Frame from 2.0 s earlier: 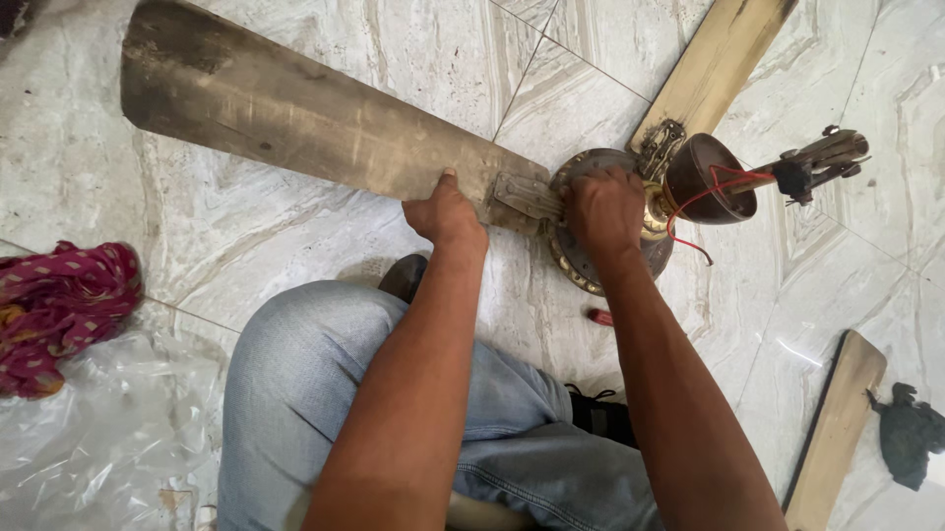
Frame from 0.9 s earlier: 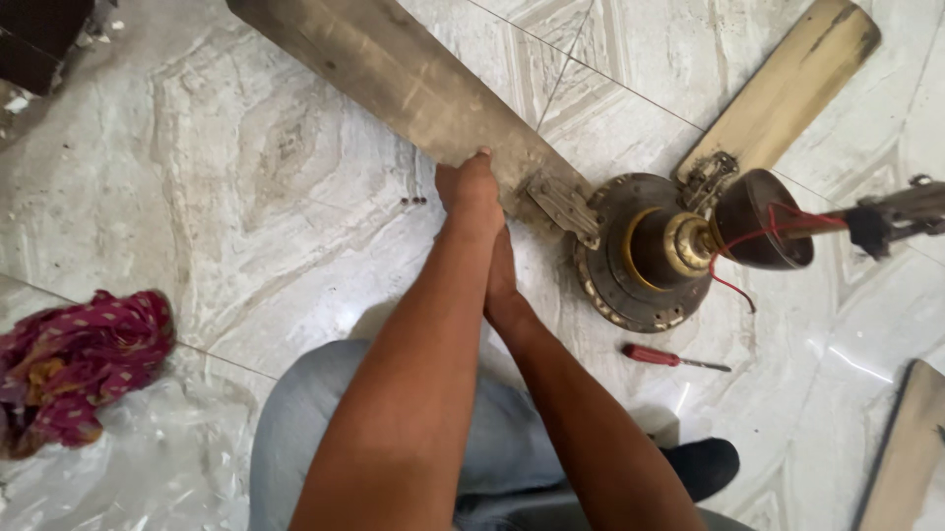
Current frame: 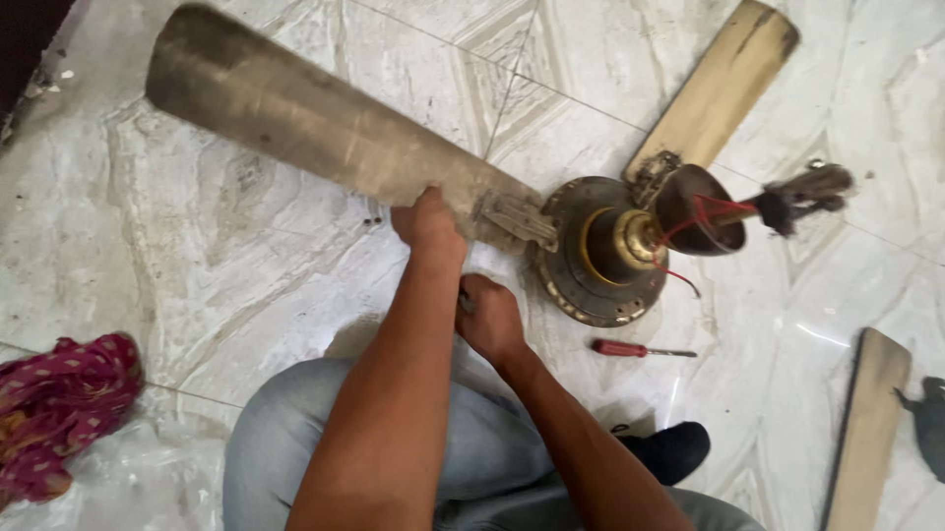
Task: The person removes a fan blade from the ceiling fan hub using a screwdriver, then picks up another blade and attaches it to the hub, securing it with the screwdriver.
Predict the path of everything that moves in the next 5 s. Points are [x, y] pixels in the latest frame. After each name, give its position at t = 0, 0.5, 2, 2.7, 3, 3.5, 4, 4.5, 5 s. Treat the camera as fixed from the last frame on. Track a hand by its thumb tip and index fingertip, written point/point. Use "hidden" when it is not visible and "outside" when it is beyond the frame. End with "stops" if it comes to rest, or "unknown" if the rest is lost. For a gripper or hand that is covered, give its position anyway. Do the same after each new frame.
dusty fan blade with metal bracket: [340, 133] [327, 188] [327, 164] [334, 165] [336, 164] [332, 166] [323, 160] [321, 158] [329, 162]
small metal screw: hidden hidden [574, 249] [578, 241] [579, 240] [582, 237] [577, 240] [556, 241] [556, 234]
left hand: [437, 182]/[414, 176] [432, 212]/[414, 220] [438, 202]/[419, 200] [437, 197]/[415, 196] [436, 198]/[417, 200] [437, 197]/[415, 193] stops
right hand: [450, 300]/[458, 291] [569, 307]/[568, 294] [621, 252]/[615, 239] [626, 250]/[617, 238] [625, 249]/[617, 238] [631, 246]/[618, 239] [588, 255]/[590, 243] [561, 249]/[557, 241] [552, 247]/[551, 243]

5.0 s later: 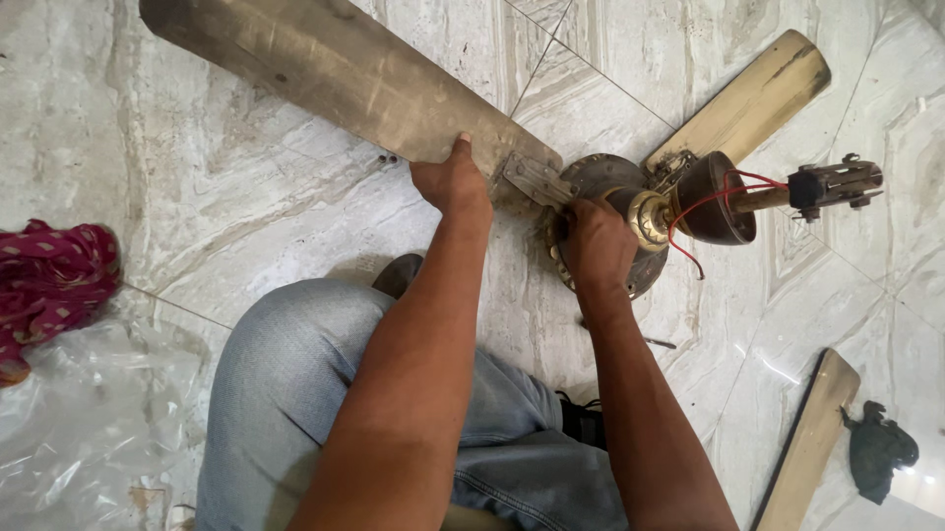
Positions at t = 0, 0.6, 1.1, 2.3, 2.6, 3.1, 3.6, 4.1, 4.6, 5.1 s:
dusty fan blade with metal bracket: [354, 81] [367, 78] [363, 75] [360, 74] [354, 70] [355, 63] [351, 58] [354, 62] [357, 70] [357, 68]
red-handled screwdriver: [653, 341] [653, 341] [653, 341] [653, 341] [653, 341] [681, 373] [872, 294] [740, 233] [716, 227] [716, 225]
right hand: [567, 213]/[567, 209] [567, 213]/[565, 208] [564, 210]/[573, 218] [571, 218]/[584, 227] [594, 338]/[612, 320] [591, 334]/[593, 331] [739, 254]/[757, 221] [675, 221]/[700, 194] [667, 223]/[687, 197] [666, 226]/[683, 199]

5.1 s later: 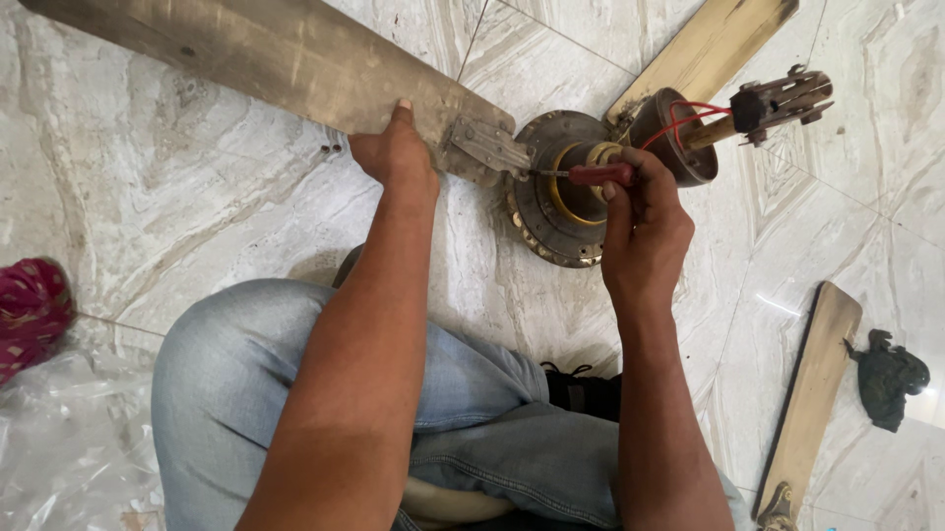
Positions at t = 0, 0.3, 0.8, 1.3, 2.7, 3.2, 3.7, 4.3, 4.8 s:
dusty fan blade with metal bracket: [281, 59] [267, 47] [270, 44] [271, 39] [271, 44] stops
red-handled screwdriver: [582, 174] [602, 160] [619, 141] [601, 133] [610, 142] [613, 143] [611, 145] [616, 142] [624, 143]
right hand: [613, 184]/[627, 153] [619, 186]/[631, 155] [607, 173]/[618, 125] [592, 151]/[619, 109] [595, 161]/[625, 110] [598, 160]/[622, 116] [591, 159]/[614, 125] [592, 157]/[628, 109] [587, 165]/[627, 115]

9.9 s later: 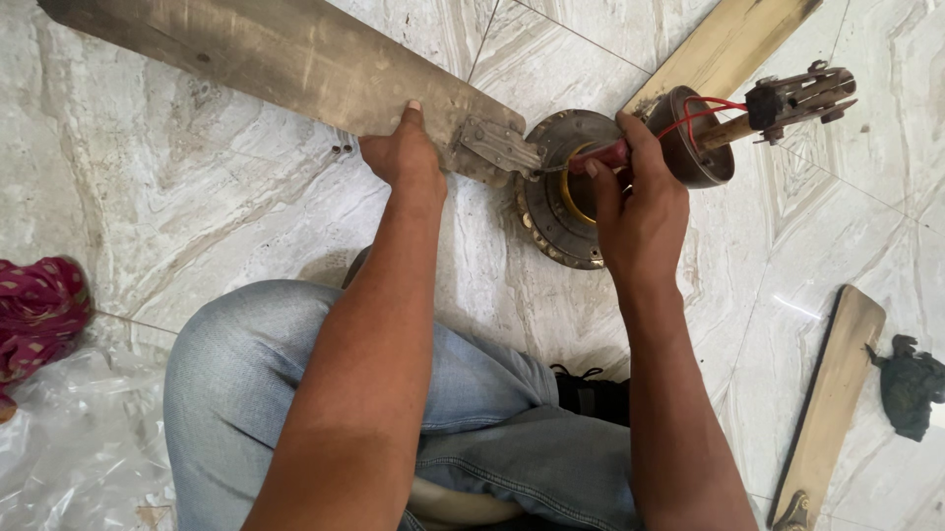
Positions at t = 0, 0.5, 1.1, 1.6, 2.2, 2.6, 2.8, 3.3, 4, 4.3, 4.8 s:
right hand: [597, 162]/[625, 112] [611, 161]/[639, 104] [606, 158]/[638, 103] [602, 160]/[624, 138] [597, 166]/[607, 124] [600, 163]/[615, 134] [603, 164]/[630, 114] [597, 168]/[612, 129] [604, 161]/[618, 122] [604, 161]/[628, 127] [614, 158]/[627, 117]

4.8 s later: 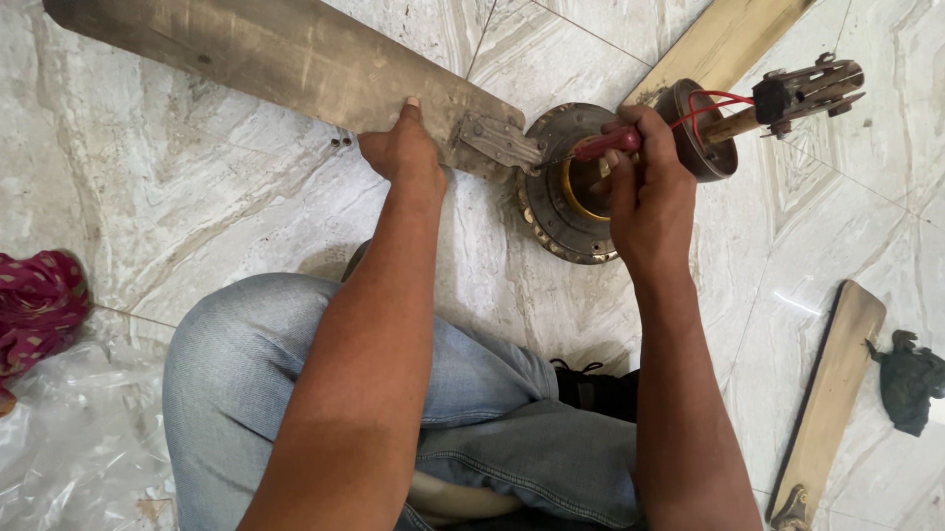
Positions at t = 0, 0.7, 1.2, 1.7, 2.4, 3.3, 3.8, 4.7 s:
right hand: [614, 152]/[628, 110] [604, 155]/[625, 97] [606, 148]/[621, 122] [620, 164]/[634, 131] [602, 168]/[614, 130] [619, 147]/[629, 113] [595, 168]/[600, 134] [600, 159]/[612, 127]

